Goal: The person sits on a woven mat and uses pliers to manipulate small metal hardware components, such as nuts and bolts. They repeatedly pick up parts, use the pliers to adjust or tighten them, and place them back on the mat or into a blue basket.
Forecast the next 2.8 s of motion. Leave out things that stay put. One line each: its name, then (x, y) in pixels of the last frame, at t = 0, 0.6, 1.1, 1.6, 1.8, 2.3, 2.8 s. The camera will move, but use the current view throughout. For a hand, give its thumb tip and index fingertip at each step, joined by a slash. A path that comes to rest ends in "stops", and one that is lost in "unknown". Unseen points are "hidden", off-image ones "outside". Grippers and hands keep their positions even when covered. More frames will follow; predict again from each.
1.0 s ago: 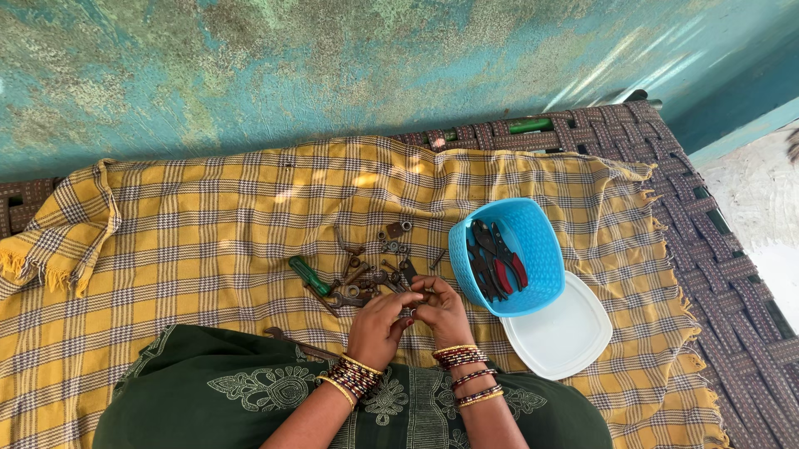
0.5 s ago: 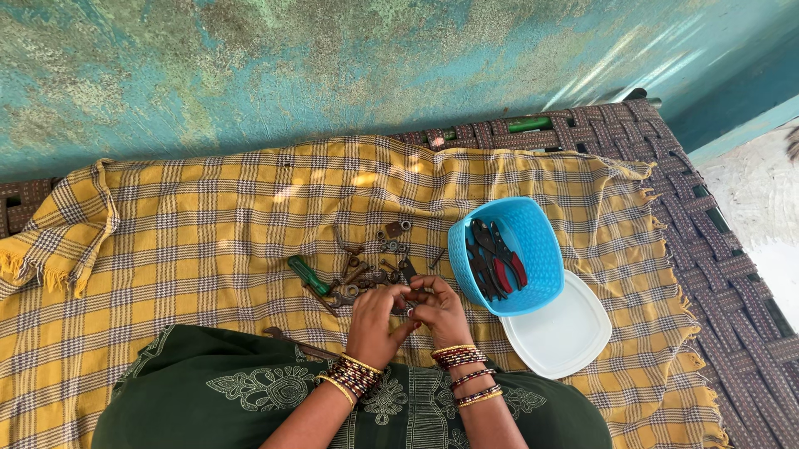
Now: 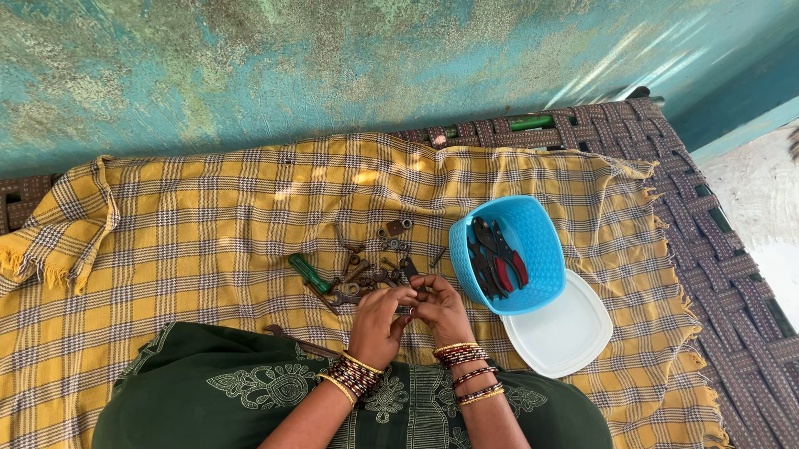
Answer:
left hand: (406, 315)/(411, 292) (414, 316)/(400, 284) (404, 321)/(406, 288) (403, 310)/(401, 273) (398, 307)/(404, 270) (405, 309)/(401, 280) (435, 332)/(442, 324)
right hand: (418, 309)/(415, 282) (417, 308)/(414, 282) (412, 304)/(411, 284) (411, 300)/(409, 288) (409, 299)/(403, 295) (419, 293)/(420, 285) (481, 271)/(479, 264)

